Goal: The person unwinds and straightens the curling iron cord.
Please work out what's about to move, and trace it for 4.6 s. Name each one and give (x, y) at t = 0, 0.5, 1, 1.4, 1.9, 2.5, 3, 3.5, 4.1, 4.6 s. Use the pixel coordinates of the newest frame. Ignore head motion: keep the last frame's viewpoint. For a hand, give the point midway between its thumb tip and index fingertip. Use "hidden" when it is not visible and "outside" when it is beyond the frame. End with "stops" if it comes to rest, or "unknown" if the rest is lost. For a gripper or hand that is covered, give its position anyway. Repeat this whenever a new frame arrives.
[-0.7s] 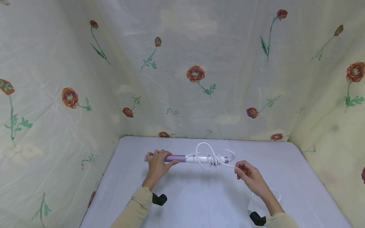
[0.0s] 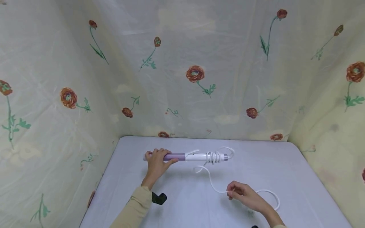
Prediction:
right hand: (231, 186) (221, 171) (212, 163) (214, 166) (216, 166) (225, 158) (228, 151) (228, 150) (228, 154) (224, 165)

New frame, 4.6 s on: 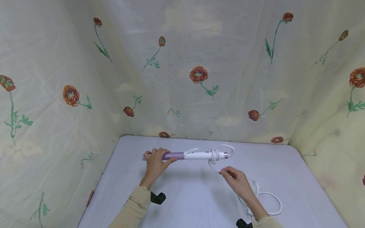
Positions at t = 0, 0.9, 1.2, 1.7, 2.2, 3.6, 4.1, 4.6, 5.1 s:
purple and white curling iron with cord: (186, 156) (189, 164) (189, 164) (188, 162) (188, 158) (188, 158) (188, 161) (187, 159) (186, 156)
right hand: (225, 167) (227, 158) (232, 149) (238, 146) (238, 164) (226, 175) (234, 157) (241, 151) (235, 177)

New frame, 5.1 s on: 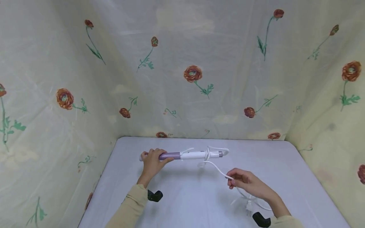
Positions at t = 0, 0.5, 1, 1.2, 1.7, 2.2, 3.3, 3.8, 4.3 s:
right hand: (232, 175) (220, 169) (213, 160) (216, 164) (215, 172) (213, 172) (227, 149) (228, 144) (224, 167)

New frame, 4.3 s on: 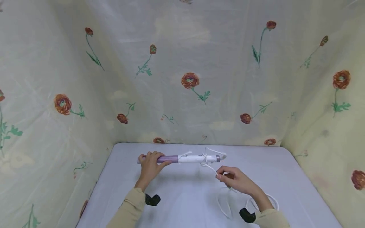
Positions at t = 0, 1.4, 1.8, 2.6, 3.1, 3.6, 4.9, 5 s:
purple and white curling iron with cord: (180, 159) (182, 162) (182, 162) (177, 151) (182, 154) (181, 153) (179, 160) (179, 161)
right hand: (221, 173) (226, 159) (230, 152) (230, 186) (214, 165) (210, 165) (216, 158) (217, 156)

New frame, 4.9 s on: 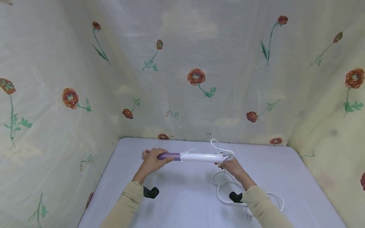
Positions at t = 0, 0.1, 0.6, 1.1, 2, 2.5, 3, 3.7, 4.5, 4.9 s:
purple and white curling iron with cord: (184, 157) (184, 158) (183, 161) (183, 159) (182, 147) (182, 150) (183, 154) (186, 163) (183, 154) (182, 148)
right hand: (221, 156) (222, 154) (225, 145) (226, 145) (215, 169) (216, 160) (225, 147) (227, 132) (226, 159) (219, 185)

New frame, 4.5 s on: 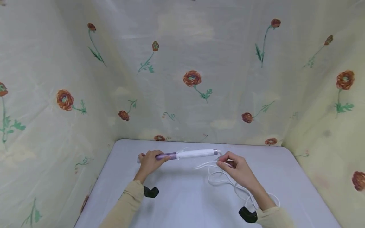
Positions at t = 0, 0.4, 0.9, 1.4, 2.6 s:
purple and white curling iron with cord: (179, 155) (179, 149) (177, 148) (182, 162) (187, 167)
right hand: (222, 160) (215, 185) (232, 179) (257, 177) unknown

